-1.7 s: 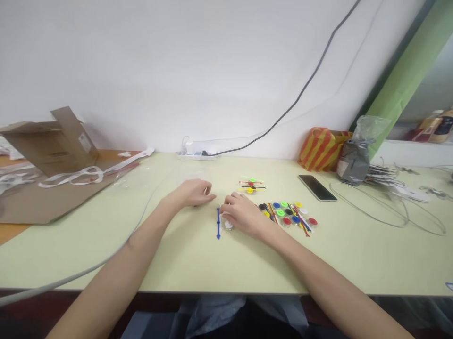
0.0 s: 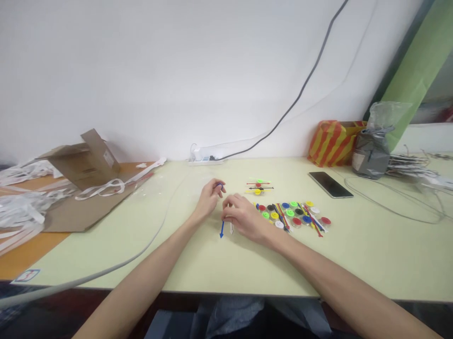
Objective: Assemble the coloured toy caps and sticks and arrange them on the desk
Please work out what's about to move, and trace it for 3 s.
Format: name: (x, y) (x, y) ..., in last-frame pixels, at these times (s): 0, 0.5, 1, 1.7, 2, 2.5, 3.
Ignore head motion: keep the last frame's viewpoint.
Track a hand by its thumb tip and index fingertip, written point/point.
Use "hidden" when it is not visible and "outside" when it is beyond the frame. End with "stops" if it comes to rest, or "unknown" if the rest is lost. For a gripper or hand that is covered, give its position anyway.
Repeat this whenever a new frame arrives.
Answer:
blue arrow-shaped toy stick: (222, 226) (240, 185) (237, 190) (237, 194) (231, 188) (234, 190) (262, 178)
blue round toy cap: (218, 186) (236, 193) (239, 193) (239, 194) (231, 189) (235, 191) (262, 180)
left hand: (222, 187)/(227, 186) (238, 193)/(243, 192) (248, 197)/(248, 193) (244, 197)/(246, 192) (234, 192)/(236, 179) (238, 193)/(239, 189) (232, 188)/(235, 183)
right hand: (226, 216)/(223, 221) (245, 187)/(247, 188) (241, 190)/(246, 191) (247, 190)/(246, 193) (249, 197)/(237, 187) (243, 196)/(235, 191) (267, 178)/(264, 179)

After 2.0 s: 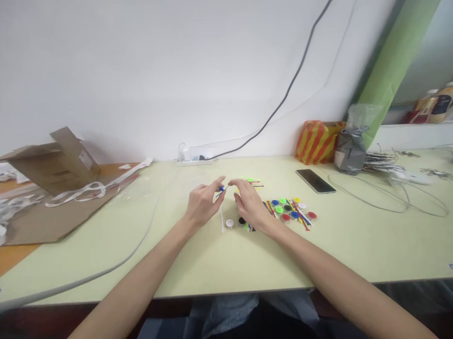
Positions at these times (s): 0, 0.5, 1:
blue arrow-shaped toy stick: (222, 188) (225, 190) (252, 177)
blue round toy cap: (222, 189) (226, 191) (253, 179)
left hand: (224, 191)/(226, 179) (228, 192)/(230, 189) (222, 187)/(226, 182)
right hand: (240, 196)/(227, 186) (234, 195)/(225, 191) (257, 177)/(254, 178)

